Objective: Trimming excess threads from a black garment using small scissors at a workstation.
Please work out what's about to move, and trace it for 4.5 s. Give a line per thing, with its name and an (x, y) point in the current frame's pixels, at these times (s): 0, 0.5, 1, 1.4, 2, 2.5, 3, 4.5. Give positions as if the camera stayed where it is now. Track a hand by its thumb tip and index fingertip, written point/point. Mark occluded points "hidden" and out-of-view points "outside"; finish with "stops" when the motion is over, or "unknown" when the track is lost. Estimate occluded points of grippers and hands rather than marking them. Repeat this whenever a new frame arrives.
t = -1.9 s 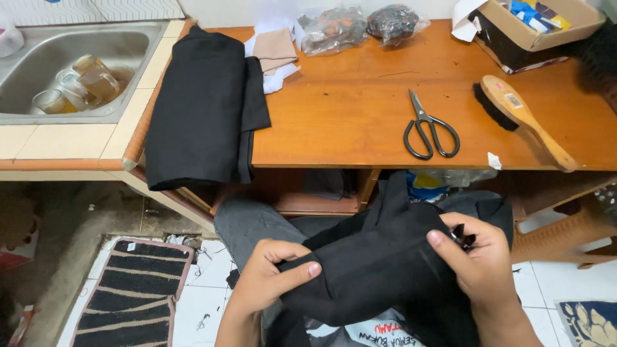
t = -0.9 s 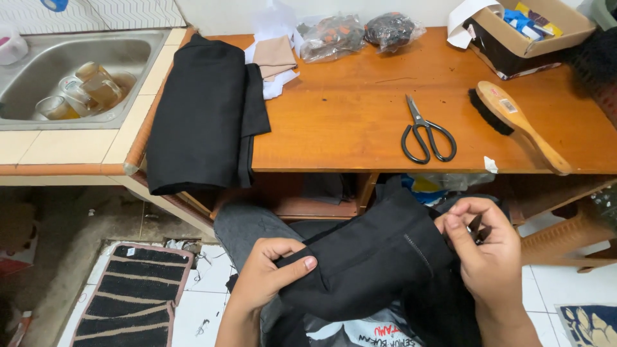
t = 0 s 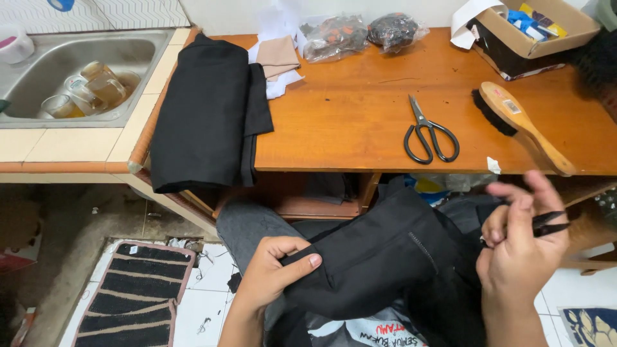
black trousers: (386, 262) (399, 259) (406, 246) (412, 223) (415, 224) (422, 224) (423, 226) (424, 232)
small black thread snips: (538, 227) (486, 217) (492, 254) (421, 270) (422, 270) (413, 270) (413, 272) (416, 279)
left hand: (320, 256)/(316, 267) (332, 255)/(336, 262) (344, 263)/(343, 256) (349, 262)/(346, 254) (375, 274)/(374, 255) (365, 266)/(370, 265) (365, 265)/(366, 269) (355, 275)/(351, 252)
right hand: (516, 199)/(533, 174) (458, 203)/(462, 200) (457, 227)/(457, 223) (399, 248)/(391, 249) (391, 258)/(383, 257) (383, 259)/(377, 260) (383, 262)/(379, 259) (397, 282)/(398, 290)

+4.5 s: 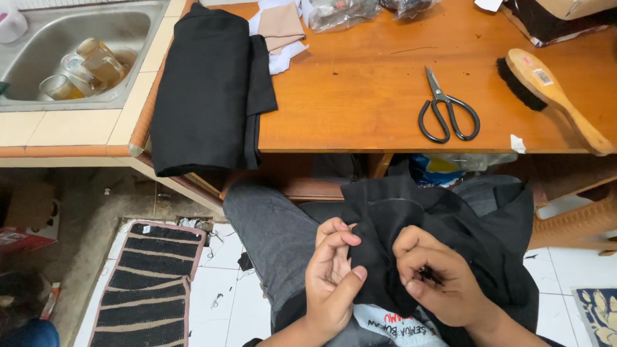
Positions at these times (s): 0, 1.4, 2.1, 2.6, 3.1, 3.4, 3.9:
black trousers: (439, 224) (441, 219) (425, 226) stops
small black thread snips: (429, 275) (430, 266) (421, 272) (414, 277) (397, 265) (395, 264) (392, 264)
left hand: (362, 268)/(358, 243) (384, 261)/(372, 251) (379, 265)/(371, 258) (388, 272)/(377, 265) (382, 269)/(375, 263) (381, 267)/(377, 263) (378, 265)/(374, 262)
right hand: (408, 278)/(408, 284) (405, 259)/(402, 250) (428, 296)/(421, 267) (411, 279)/(405, 254) (398, 267)/(388, 254) (394, 267)/(387, 253) (392, 268)/(389, 254)

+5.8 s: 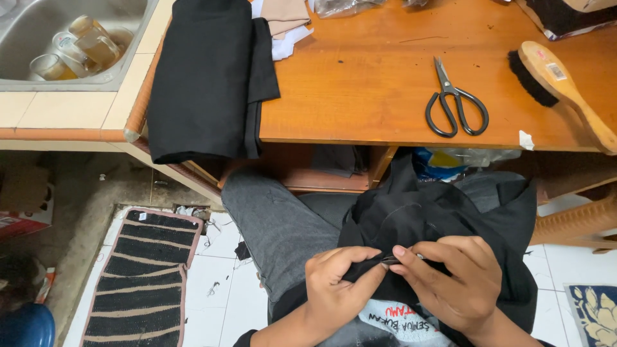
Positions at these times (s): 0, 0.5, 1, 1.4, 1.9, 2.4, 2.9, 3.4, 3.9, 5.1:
black trousers: (429, 224) (429, 225) (431, 217) (425, 231) (426, 229) (432, 227) (409, 227) (427, 221) stops
small black thread snips: (397, 258) (396, 260) (416, 269) (437, 271) (466, 274) (411, 306) (416, 267) (398, 258) (393, 257) (392, 255)
right hand: (397, 266)/(398, 248) (400, 263)/(400, 249) (389, 269)/(393, 243) (459, 241)/(444, 246) (434, 260)/(428, 254) (404, 272)/(398, 274) (389, 305)/(421, 222) (402, 264)/(399, 245) (396, 261)/(394, 248) (393, 263)/(395, 247)

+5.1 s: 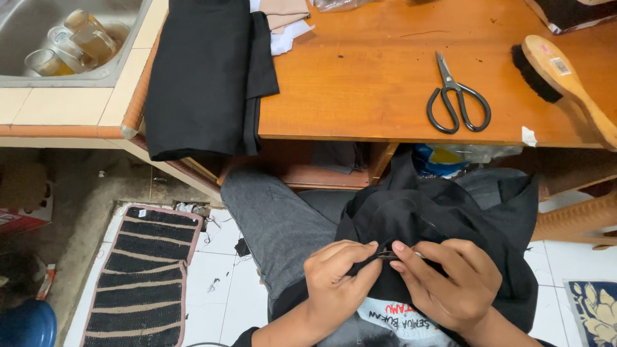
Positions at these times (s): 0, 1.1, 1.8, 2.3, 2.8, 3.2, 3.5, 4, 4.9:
black trousers: (429, 222) (420, 228) (415, 226) (417, 209) (401, 233) (387, 244) (428, 262) (421, 241) (340, 259)
small black thread snips: (393, 254) (446, 256) (406, 310) (387, 244) (450, 245) (462, 240) (609, 258) (551, 198) (382, 126)
left hand: (376, 253)/(375, 253) (384, 253)/(381, 248) (359, 249)/(344, 252) (313, 248)/(317, 234) (299, 228)/(330, 214) (362, 273)/(335, 241) (342, 289)/(301, 257) (331, 243)/(330, 246) (239, 321)/(250, 335)
right hand: (394, 262)/(396, 245) (422, 276)/(430, 223) (372, 283)/(380, 274) (367, 238)/(364, 219) (429, 237)/(439, 250) (403, 214)/(450, 240) (518, 217)/(557, 249) (499, 163)/(526, 201) (343, 107)/(385, 133)

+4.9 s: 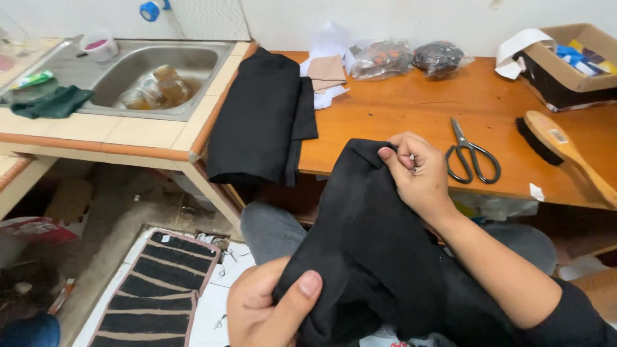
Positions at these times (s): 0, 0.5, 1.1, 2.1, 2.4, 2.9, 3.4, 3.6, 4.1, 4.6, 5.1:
black trousers: (381, 255) (400, 253) (388, 236) (394, 233) (386, 246) (386, 253) (385, 255) (380, 254) (374, 248) (378, 251) (315, 256)
small black thread snips: (413, 164) (461, 192) (450, 304) (426, 323) (455, 281) (460, 259) (463, 274) (447, 281) (483, 296) (560, 285) (544, 253)
left hand: (316, 276)/(315, 298) (359, 270)/(317, 279) (379, 283)/(330, 294) (312, 247)/(383, 223) (378, 272)/(368, 253) (370, 256)/(358, 247) (337, 238)/(345, 235) (313, 219)/(340, 236) (283, 202)/(293, 222) (205, 201)/(213, 210) (69, 220)/(101, 218)
right hand: (383, 147)/(414, 169) (442, 179)/(465, 203) (392, 265)/(445, 289) (382, 276)/(420, 303) (400, 256)/(441, 275) (407, 241)/(445, 264) (410, 252)/(450, 271) (400, 262)/(443, 282) (426, 273)/(479, 290) (528, 265)/(559, 286) (508, 257)/(549, 257)

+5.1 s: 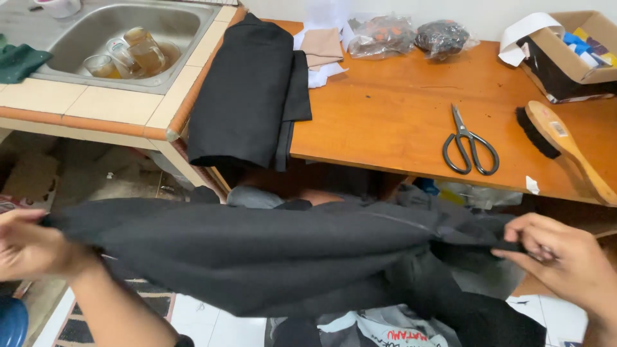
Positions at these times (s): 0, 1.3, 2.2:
black trousers: (308, 253) (365, 222) (377, 234)
small black thread snips: (545, 252) hidden (566, 291)
left hand: (18, 209)/(60, 205) (376, 248)/(382, 242) (387, 262)/(388, 253)
right hand: (506, 254)/(549, 257) (393, 289)/(398, 287) (494, 247)/(524, 287)

